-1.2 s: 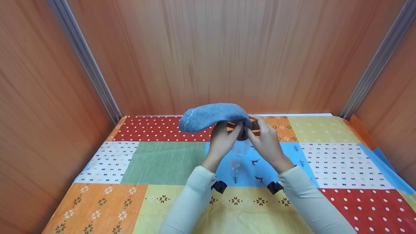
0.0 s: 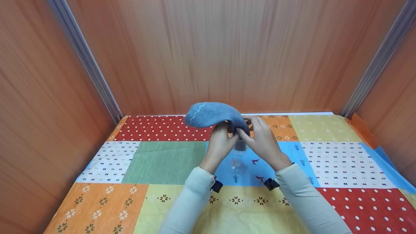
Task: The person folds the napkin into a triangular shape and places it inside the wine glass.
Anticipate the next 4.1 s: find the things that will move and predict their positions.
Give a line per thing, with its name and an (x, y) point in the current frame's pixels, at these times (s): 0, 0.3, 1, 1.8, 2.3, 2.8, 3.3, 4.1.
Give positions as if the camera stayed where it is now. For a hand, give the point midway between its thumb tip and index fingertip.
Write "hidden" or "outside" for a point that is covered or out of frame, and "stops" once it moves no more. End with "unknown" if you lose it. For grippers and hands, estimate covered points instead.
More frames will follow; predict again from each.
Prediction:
gray-blue cloth napkin: (222, 114) (222, 115) (227, 122) (225, 121) (233, 126) (242, 131) (247, 131) (240, 133)
left hand: (233, 128) (232, 124) (236, 128) (232, 124) (225, 133) (223, 136) stops
right hand: (237, 126) (238, 124) (242, 128) (239, 125) (246, 125) (247, 125) (253, 133) (255, 134)

